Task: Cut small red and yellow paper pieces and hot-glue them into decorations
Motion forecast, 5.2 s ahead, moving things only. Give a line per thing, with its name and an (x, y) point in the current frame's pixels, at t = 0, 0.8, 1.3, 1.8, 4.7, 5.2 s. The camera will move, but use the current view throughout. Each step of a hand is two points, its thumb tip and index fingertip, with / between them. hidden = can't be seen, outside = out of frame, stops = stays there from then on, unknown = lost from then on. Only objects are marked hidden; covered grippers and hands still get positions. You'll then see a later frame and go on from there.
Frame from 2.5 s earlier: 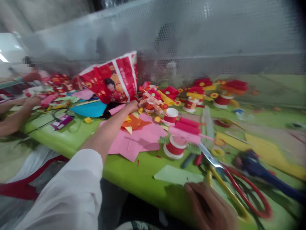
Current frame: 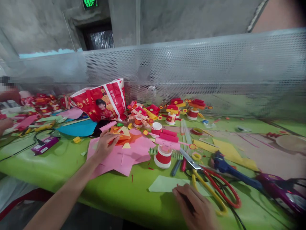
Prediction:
pale yellow paper piece: (125, 132) (125, 132) (125, 132) (125, 132) (125, 132) (124, 122)
left hand: (118, 137)/(122, 136) (118, 137)/(119, 138) (119, 142)/(121, 140) (138, 141)/(137, 138) (125, 126)/(123, 124) (123, 116)/(122, 116)

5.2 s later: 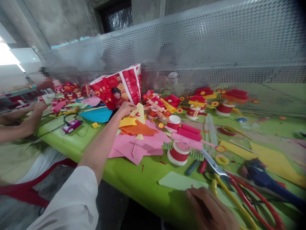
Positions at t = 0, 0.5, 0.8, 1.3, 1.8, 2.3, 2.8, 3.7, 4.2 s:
bright yellow notched paper strip: (127, 121) (127, 121) (127, 121) (127, 121) (130, 120) (120, 114) (167, 174) (187, 199) (181, 214)
pale yellow paper piece: (139, 113) (129, 102) (127, 124) (136, 145) stops
left hand: (138, 106)/(136, 106) (121, 100)/(121, 101) (119, 120)/(119, 123) (124, 126)/(125, 116) (127, 121)/(127, 115) (121, 115)/(124, 118) (165, 174)/(163, 173) (158, 168)/(159, 171) unknown
right hand: (188, 195)/(186, 194) (188, 194)/(188, 195) (188, 195)/(187, 195) (189, 196)/(188, 196) (188, 195)/(187, 195) (189, 194)/(187, 195) (174, 190)/(176, 190) (208, 210)/(208, 213) (206, 227)/outside

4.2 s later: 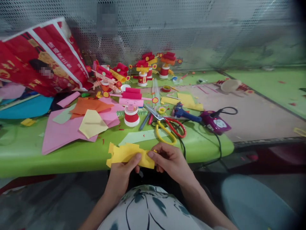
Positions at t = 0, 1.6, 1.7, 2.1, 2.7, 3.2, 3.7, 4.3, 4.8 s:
bright yellow notched paper strip: (131, 155) (132, 151) (130, 151) (128, 142) (113, 141) (125, 143) (144, 169) (139, 175) (109, 154)
scissors with red and yellow handles: (160, 118) (185, 121) (185, 122) (179, 137) (169, 163) (172, 140) (172, 130) (174, 132) (164, 166)
right hand: (147, 153)/(152, 157) (192, 138)/(194, 141) (195, 141)/(197, 144) unknown

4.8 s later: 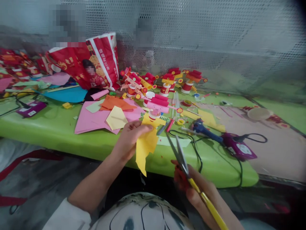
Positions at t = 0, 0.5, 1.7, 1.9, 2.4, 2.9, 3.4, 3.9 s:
bright yellow notched paper strip: (146, 142) (147, 150) (141, 131) (141, 130) (141, 140) (135, 149) (127, 150) (116, 138)
scissors with red and yellow handles: (185, 170) (172, 159) (167, 154) (169, 150) (178, 142) (169, 141) (163, 143) (156, 149)
left hand: (155, 127)/(150, 132) (158, 139)/(159, 140) (136, 122)/(134, 134) (138, 127)/(134, 127) (136, 137)/(129, 139) (148, 150)/(149, 162) (141, 151)/(140, 166) (130, 125)/(136, 137)
right hand: (185, 188)/(173, 162) (172, 172)/(164, 158) (168, 164)/(158, 155) (168, 162)/(159, 151) (154, 152)/(162, 139) (151, 150)/(154, 139) (145, 154)/(149, 140) (147, 163)/(148, 144)

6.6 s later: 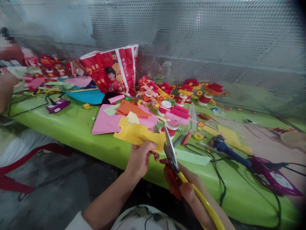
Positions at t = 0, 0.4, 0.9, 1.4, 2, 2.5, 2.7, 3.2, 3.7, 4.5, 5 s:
bright yellow notched paper strip: (140, 135) (140, 134) (140, 133) (138, 132) (141, 132) (140, 131) (141, 130) (144, 126) (146, 124) (162, 121) (164, 121)
scissors with red and yellow handles: (174, 165) (174, 164) (173, 164) (174, 167) (174, 165) (175, 167) (175, 169) (175, 172) (175, 173) (172, 172) (170, 168)
left hand: (156, 144)/(153, 145) (154, 146)/(155, 153) (154, 146)/(155, 152) (153, 145)/(152, 148) (156, 146)/(155, 151) (154, 146)/(152, 151) (152, 146)/(150, 149) (150, 145)/(152, 146) (148, 145)/(150, 143) (140, 129)/(143, 138) (152, 142)/(143, 141)
right hand: (188, 181)/(162, 160) (182, 183)/(162, 164) (182, 182)/(161, 167) (185, 185)/(162, 167) (184, 184)/(161, 164) (185, 185)/(162, 167) (185, 186)/(162, 169) (184, 189)/(162, 174) (182, 191)/(162, 177) (178, 190)/(161, 174) (170, 186)/(160, 168)

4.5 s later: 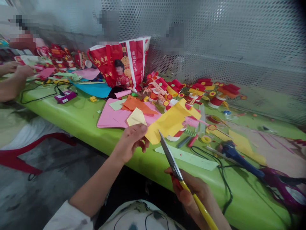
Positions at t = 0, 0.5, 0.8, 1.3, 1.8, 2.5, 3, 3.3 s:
bright yellow notched paper strip: (171, 120) (173, 120) (176, 122) (185, 133) (186, 140) (184, 144) (178, 152) (177, 152)
left hand: (147, 127)/(149, 136) (158, 141)/(149, 139) (161, 138)/(156, 147) (164, 139)/(157, 145) (162, 142)/(154, 146) (161, 139)/(154, 145) (157, 138)/(150, 147) (158, 139)/(149, 146)
right hand: (183, 193)/(164, 174) (174, 188)/(164, 168) (174, 189)/(164, 170) (177, 189)/(164, 170) (180, 195)/(164, 175) (181, 190)/(163, 176) stops

